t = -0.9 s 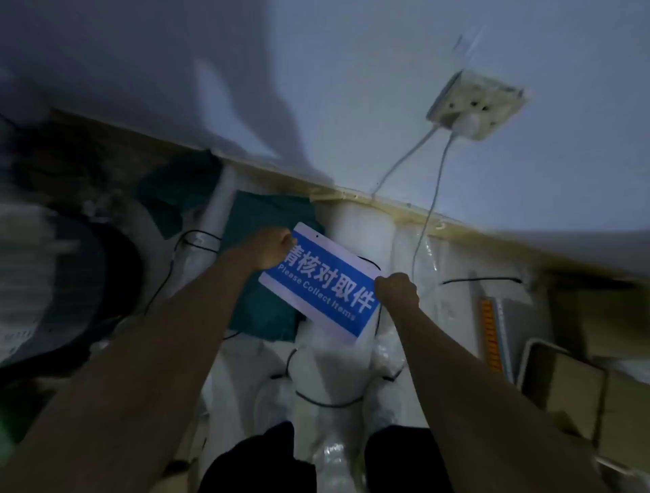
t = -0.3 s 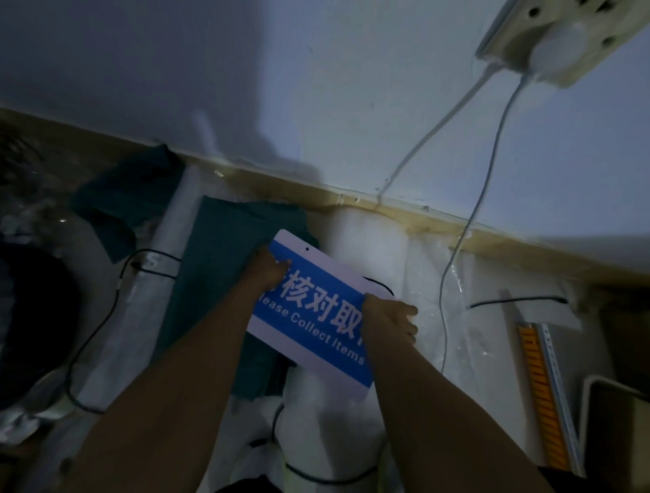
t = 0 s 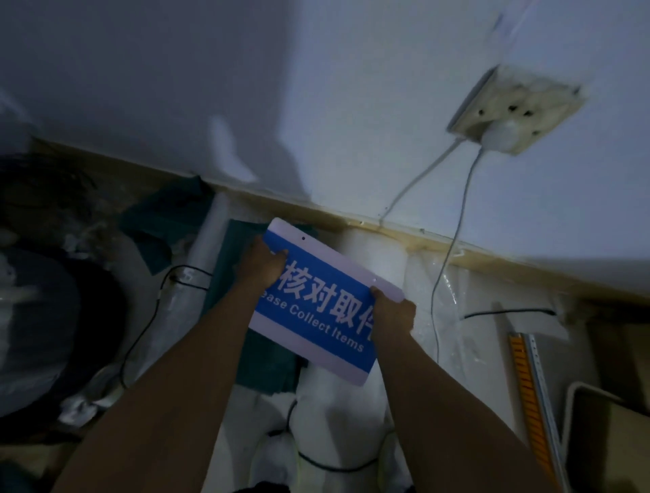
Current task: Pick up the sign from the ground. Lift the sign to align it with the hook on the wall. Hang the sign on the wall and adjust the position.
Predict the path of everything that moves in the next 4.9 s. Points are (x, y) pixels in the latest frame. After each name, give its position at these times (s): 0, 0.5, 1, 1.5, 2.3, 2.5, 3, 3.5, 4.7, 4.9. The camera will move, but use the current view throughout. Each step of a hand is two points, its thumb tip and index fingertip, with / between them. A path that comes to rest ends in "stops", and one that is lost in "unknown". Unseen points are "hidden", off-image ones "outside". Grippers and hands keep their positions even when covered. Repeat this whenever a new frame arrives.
blue and white sign: (321, 301) (318, 146) hidden hidden hidden hidden hidden hidden hidden hidden
left hand: (286, 246)/(274, 251) outside unknown
right hand: (370, 282)/(381, 301) (541, 48)/(570, 105) unknown

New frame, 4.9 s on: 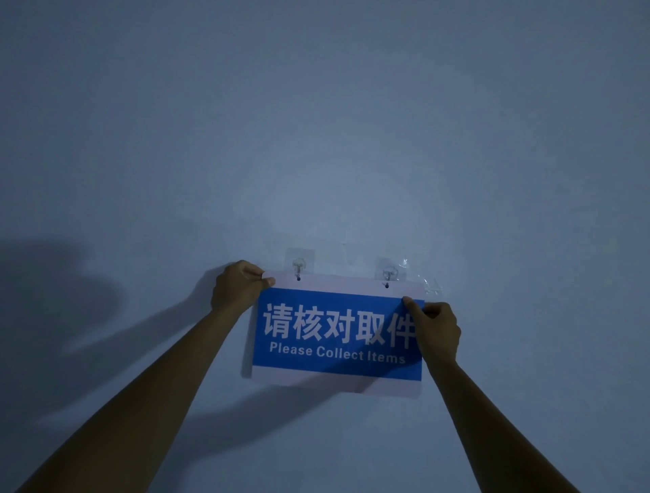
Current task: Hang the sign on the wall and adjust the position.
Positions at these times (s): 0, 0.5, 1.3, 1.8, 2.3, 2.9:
left hand: (276, 280)/(261, 280) (273, 307)/(260, 303) (287, 323)/(274, 302) (287, 335)/(264, 316) (289, 345)/(277, 321) (270, 352)/(248, 329)
right hand: (408, 296)/(421, 308) (412, 301)/(426, 306) (413, 316)/(414, 318) (412, 350)/(410, 344) (412, 360)/(418, 345) (421, 358)/(429, 348)

